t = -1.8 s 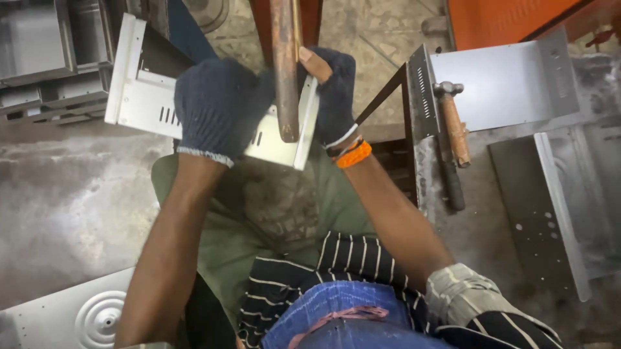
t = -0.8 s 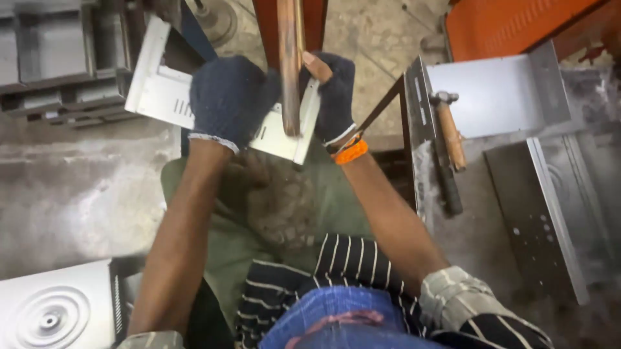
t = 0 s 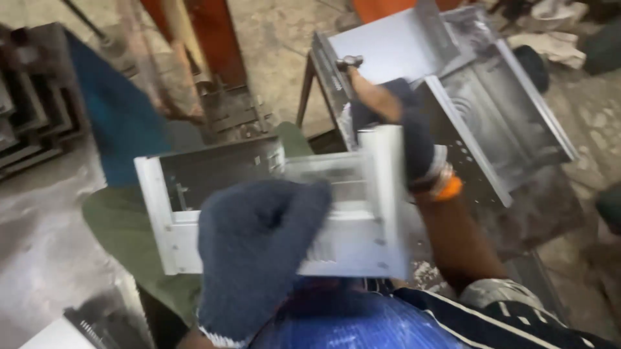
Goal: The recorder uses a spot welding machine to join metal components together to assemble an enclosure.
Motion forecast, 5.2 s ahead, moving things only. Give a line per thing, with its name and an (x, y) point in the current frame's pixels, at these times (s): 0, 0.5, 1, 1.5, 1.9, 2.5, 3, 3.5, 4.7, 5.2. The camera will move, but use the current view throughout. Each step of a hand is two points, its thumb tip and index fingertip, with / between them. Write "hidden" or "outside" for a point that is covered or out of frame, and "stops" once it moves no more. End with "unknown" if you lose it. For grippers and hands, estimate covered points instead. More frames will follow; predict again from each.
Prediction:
assembled vented metal enclosure: (277, 208) (541, 83) (540, 88) (437, 119) stops
metal panel with embossed rings: (53, 337) (53, 337) (53, 337) (53, 337) (53, 337) outside outside outside hidden (109, 67)
stack of embossed metal panels: (73, 337) (73, 337) (73, 337) (73, 337) (73, 337) outside outside outside hidden (21, 348)
left hand: (318, 183)/(313, 192) (444, 190)/(449, 172) (402, 158)/(404, 153) (211, 176)/(213, 170) (96, 304)/(88, 306) outside outside outside outside (170, 164)/(149, 146)
right hand: (368, 79)/(368, 125) (590, 71)/(587, 81) (495, 96)/(498, 113) (236, 199)/(241, 192) (159, 273)/(170, 260) (145, 303)/(160, 288) (144, 301)/(161, 287) (143, 302)/(160, 285) (70, 312)/(18, 315) (185, 141)/(197, 101)

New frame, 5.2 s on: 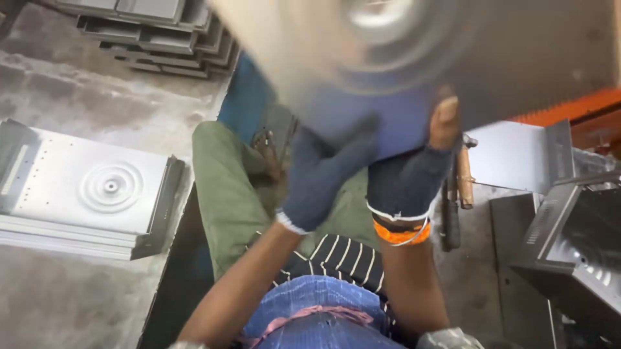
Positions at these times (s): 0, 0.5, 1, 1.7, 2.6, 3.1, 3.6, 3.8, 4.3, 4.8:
metal panel with embossed rings: (408, 44) (442, 79) (387, 72) (402, 68) (389, 75) (385, 74) (384, 69) (385, 66) (377, 72) (376, 74)
narrow flanged metal side panel: (150, 10) (150, 10) (150, 10) outside (247, 199) (267, 201) (295, 112) (301, 94) (304, 82) (306, 87)
left hand: (339, 132)/(327, 108) (380, 167)/(384, 163) (299, 123)/(302, 115) (202, 19)/(198, 15) (227, 106)/(248, 110) (275, 149)/(286, 160) (286, 95)/(303, 105) (284, 80)/(308, 81) (280, 77)/(308, 76) (326, 126)/(300, 83)
right hand: (383, 126)/(412, 101) (395, 177)/(384, 164) (360, 174)/(368, 163) (369, 172)/(365, 166) (369, 161)/(375, 150) (371, 161)/(380, 148) (369, 162)/(372, 153) (371, 161)/(371, 154) (363, 160)/(369, 150) (364, 177)/(371, 166)

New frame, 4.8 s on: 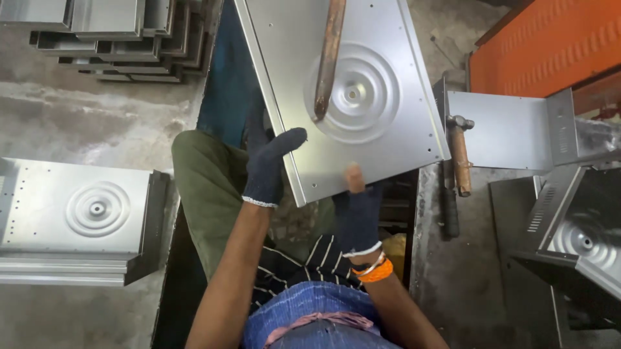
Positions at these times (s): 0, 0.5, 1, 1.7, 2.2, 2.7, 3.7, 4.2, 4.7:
metal panel with embossed rings: (344, 82) (351, 85) (362, 53) (378, 46) (386, 52) (325, 74) (391, 76) (423, 80) (433, 67)
narrow flanged metal side panel: (269, 102) (279, 105) (282, 77) (295, 70) (303, 75) (272, 110) (375, 154) (409, 159) (419, 147)
left hand: (303, 133)/(270, 87) (295, 123)/(294, 79) (292, 78)/(294, 44) (305, 66)/(297, 32) (311, 84)/(300, 49) (315, 145)/(310, 124) (269, 99)/(264, 74) (305, 106)/(293, 73) (306, 113)/(292, 76)
right hand: (353, 179)/(360, 164) (447, 145)/(419, 132) (445, 112)/(424, 103) (415, 113)/(423, 96) (457, 104)/(453, 94) (476, 104)/(453, 98) (484, 116)/(472, 101) (523, 118)/(508, 105) (526, 111)/(515, 97)

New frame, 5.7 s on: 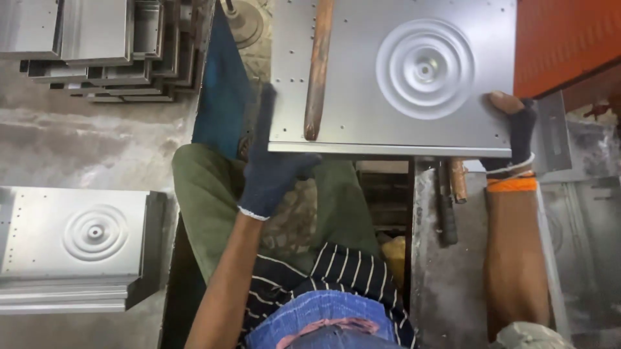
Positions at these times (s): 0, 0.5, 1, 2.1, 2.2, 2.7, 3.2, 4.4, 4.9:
metal panel with embossed rings: (393, 70) (374, 81) (325, 66) (254, 60) (245, 49) (248, 68) (320, 93) (363, 135) (364, 137)
narrow flanged metal side panel: (388, 150) (373, 161) (320, 145) (243, 139) (240, 129) (230, 143) (308, 176) (289, 149) (291, 152)
left hand: (323, 158)/(273, 91) (299, 164)/(257, 107) (252, 146)/(198, 91) (158, 121)/(134, 89) (137, 112)/(125, 92) (98, 110)/(97, 90) (200, 135)/(211, 122) (287, 95)/(292, 93) (295, 98)/(300, 88)
right hand: (499, 98)/(491, 98) (468, 102)/(456, 91) (430, 95)/(420, 92) (359, 92)/(350, 77) (353, 87)/(345, 72) (345, 102)/(342, 81) (421, 139)/(406, 119) (333, 98)/(358, 117) (333, 100)/(358, 120)

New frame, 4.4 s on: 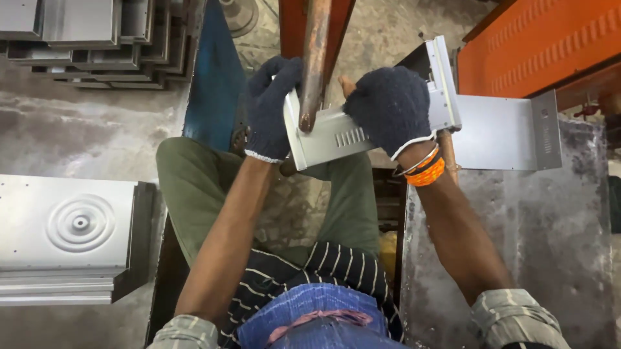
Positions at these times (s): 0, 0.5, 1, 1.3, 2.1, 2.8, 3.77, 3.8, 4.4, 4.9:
metal panel with embossed rings: (369, 121) (369, 124) (373, 125) (374, 121) (378, 124) (375, 119) (363, 101) (363, 98) (361, 131) (358, 162)
narrow flanged metal side panel: (293, 131) (295, 134) (299, 132) (301, 130) (303, 133) (303, 131) (289, 103) (289, 101) (280, 138) (273, 159)
left hand: (295, 74)/(300, 73) (303, 79)/(308, 69) (293, 69)/(300, 76) (297, 69)/(304, 81) (298, 71)/(309, 78) (297, 69)/(307, 74) (281, 37)/(288, 51) (280, 38)/(288, 51) (269, 79)/(278, 87) (253, 106)/(268, 106)
right hand: (341, 82)/(364, 104) (341, 84)/(364, 107) (344, 84)/(365, 105) (345, 82)/(364, 101) (345, 84)/(370, 102) (341, 82)/(365, 99) (335, 57)/(358, 72) (334, 60)/(356, 73) (326, 97)/(349, 114) (326, 121)/(350, 145)

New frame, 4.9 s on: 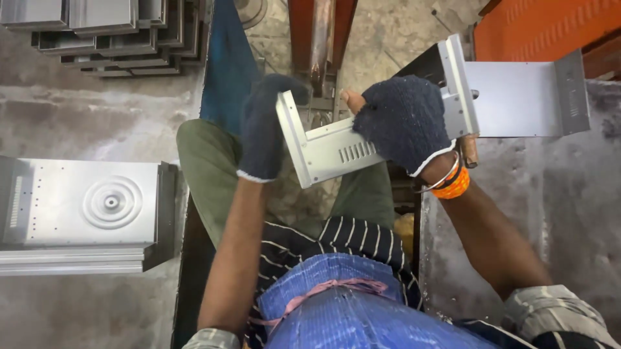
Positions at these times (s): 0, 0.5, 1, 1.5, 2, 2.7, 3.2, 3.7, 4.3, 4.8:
metal panel with embossed rings: (376, 138) (367, 162) (343, 161) (279, 149) (262, 95) (260, 93) (262, 97) (275, 76) (272, 71) (292, 146)
narrow flanged metal side panel: (293, 139) (277, 170) (343, 156) (355, 164) (341, 111) (341, 109) (342, 112) (354, 90) (346, 97) (378, 153)
left hand: (271, 87)/(286, 86) (272, 139)/(278, 126) (223, 167)/(236, 163) (307, 101)/(287, 134) (303, 50)/(278, 78) (303, 41)/(277, 70) (308, 40)/(280, 69) (311, 22)/(290, 50) (313, 22)/(292, 49) (328, 99)/(305, 128)
right hand: (344, 97)/(368, 121) (337, 121)/(361, 138) (470, 127)/(448, 136) (396, 115)/(389, 98) (358, 43)/(357, 77) (359, 41)/(359, 70) (357, 46)/(352, 61) (370, 24)/(361, 48) (369, 42)/(361, 48) (407, 83)/(379, 107)

